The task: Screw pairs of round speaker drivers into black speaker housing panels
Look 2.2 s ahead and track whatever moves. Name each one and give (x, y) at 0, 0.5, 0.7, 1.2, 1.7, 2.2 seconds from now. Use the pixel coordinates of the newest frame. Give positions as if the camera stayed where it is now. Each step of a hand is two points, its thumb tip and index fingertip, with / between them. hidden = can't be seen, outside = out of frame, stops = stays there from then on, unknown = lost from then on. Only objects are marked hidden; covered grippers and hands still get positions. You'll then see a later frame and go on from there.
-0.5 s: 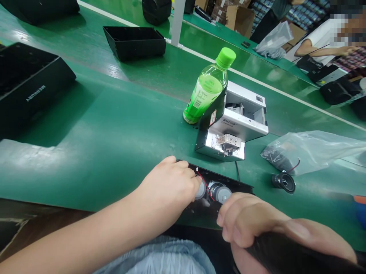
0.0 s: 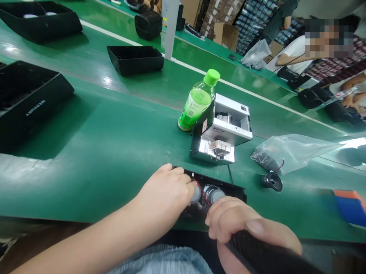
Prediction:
black electric screwdriver: (260, 251) outside (349, 104) (345, 116) (331, 109) (335, 113)
black housing panel with two wired drivers: (206, 199) (207, 198) (208, 195) stops
left hand: (186, 196)/(191, 190) (189, 197)/(193, 193) (193, 194)/(199, 191) (191, 180)/(199, 175) (188, 179)/(196, 175) (185, 180)/(192, 174)

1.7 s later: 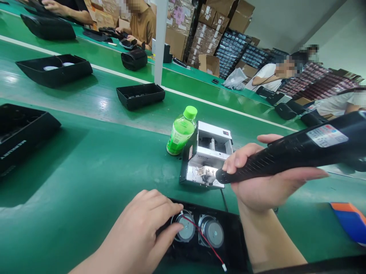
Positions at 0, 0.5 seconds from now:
right hand: (354, 163)/(260, 140) (357, 177)/(261, 136)

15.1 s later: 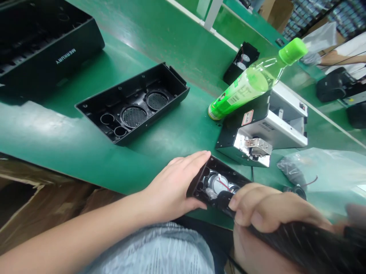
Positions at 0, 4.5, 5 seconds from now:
black electric screwdriver: (303, 242) (300, 162) (300, 162)
black housing panel with two wired drivers: (223, 189) (230, 60) (230, 60)
black housing panel with round grilles: (134, 104) (217, 191) (206, 187)
left hand: (205, 209)/(212, 154) (193, 201)/(232, 171) unknown

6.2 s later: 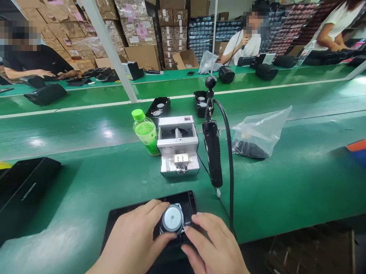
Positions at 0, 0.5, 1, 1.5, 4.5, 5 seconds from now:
black electric screwdriver: (212, 152) (212, 152) (208, 152) (227, 135) hidden (169, 164)
round silver speaker driver: (172, 219) (173, 218) (172, 217) (169, 218) (166, 213) (166, 212)
left hand: (164, 228)/(169, 211) (158, 227)/(165, 220) (157, 226)/(165, 218) (159, 247)/(158, 203) (164, 222)/(170, 215) (162, 224)/(167, 216)

